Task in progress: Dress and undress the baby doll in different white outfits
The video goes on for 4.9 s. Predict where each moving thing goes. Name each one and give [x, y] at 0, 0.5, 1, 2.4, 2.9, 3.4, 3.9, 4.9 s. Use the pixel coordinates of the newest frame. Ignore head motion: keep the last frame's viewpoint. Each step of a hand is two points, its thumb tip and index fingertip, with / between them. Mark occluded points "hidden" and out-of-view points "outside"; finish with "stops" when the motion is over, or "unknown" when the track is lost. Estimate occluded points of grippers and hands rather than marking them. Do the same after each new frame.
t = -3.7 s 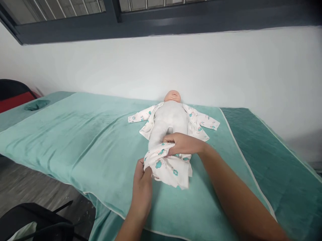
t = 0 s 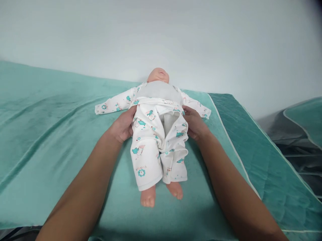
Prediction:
right hand: [175, 117]/[175, 109] [175, 114]/[176, 106] [175, 117]/[174, 108] [178, 111]/[181, 108] [170, 100]/[176, 102] [176, 94]/[178, 100] [176, 115]/[178, 112] unknown

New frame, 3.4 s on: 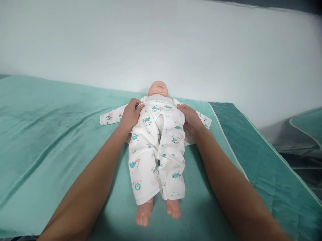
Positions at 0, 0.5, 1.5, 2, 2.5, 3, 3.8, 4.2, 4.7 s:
left hand: [143, 105]/[142, 107] [143, 112]/[145, 115] [150, 125]/[151, 120] [152, 126]/[152, 117] [150, 122]/[150, 119] [146, 119]/[147, 116] [152, 97]/[148, 100] [146, 98]/[146, 98] [153, 151]/[145, 154]
right hand: [177, 105]/[179, 110] [178, 125]/[179, 122] unknown

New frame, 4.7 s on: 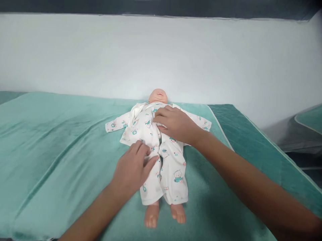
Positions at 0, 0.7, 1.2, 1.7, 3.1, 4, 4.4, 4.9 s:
white baby pants with teal print: [162, 154] [156, 157] [160, 167] [163, 174] [162, 178] stops
white baby shirt with teal print: [133, 122] [133, 122] [133, 122] [133, 122] [133, 124] [133, 129] [161, 132] [160, 124]
left hand: [155, 155]/[148, 157] [143, 188]/[143, 189] [137, 207]/[141, 205] [162, 216]/[169, 208] [141, 147]/[143, 149] [134, 112]/[134, 115] [166, 116]/[162, 121] [150, 150]/[151, 148]
right hand: [161, 125]/[156, 126] [165, 159]/[162, 162] [160, 205]/[159, 211] [190, 203]/[187, 198] [183, 149]/[179, 152] [184, 118]/[188, 124] [168, 114]/[168, 114] [173, 147]/[171, 147]

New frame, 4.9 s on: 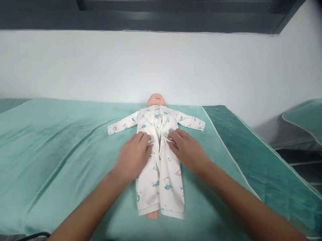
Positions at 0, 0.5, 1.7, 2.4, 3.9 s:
left hand: [150, 146]/[150, 144] [145, 115]/[147, 117] [157, 107]/[156, 107] unknown
right hand: [170, 142]/[168, 143] [166, 113]/[168, 118] [160, 104]/[159, 107] [160, 111]/[158, 110] [158, 112]/[160, 118]

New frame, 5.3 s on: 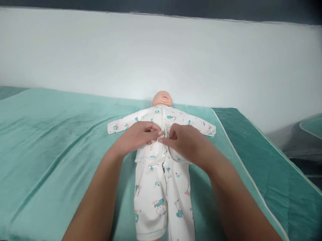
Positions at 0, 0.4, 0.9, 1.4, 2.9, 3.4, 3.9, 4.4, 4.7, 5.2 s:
white baby pants with teal print: [164, 186] [164, 186] [164, 186] [164, 186] [164, 186] [164, 186] [164, 186] [164, 186] [164, 177] [164, 188]
white baby shirt with teal print: [163, 131] [163, 130] [166, 130] [166, 129] [164, 133] [163, 131] [165, 133] [173, 158] stops
left hand: [163, 132]/[160, 137] [162, 137]/[161, 141] [168, 133]/[166, 135] [170, 133]/[165, 136] [144, 128]/[147, 128] [111, 129]/[113, 118] [115, 133]/[119, 121] [136, 174]/[143, 172] [138, 232]/[147, 216] outside
right hand: [162, 137]/[174, 140] [172, 141]/[175, 146] [170, 135]/[172, 137] [168, 136]/[168, 134] [185, 129]/[184, 126] [211, 130]/[214, 128] [211, 133]/[214, 126] [186, 184]/[185, 177] [167, 230]/[164, 230] outside

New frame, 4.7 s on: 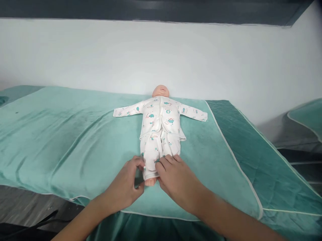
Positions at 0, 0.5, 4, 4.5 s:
left hand: [140, 179]/[147, 167] [134, 187]/[139, 189] unknown
right hand: [161, 176]/[159, 175] [159, 190]/[156, 192] [181, 137]/[185, 114] [150, 125]/[161, 103]

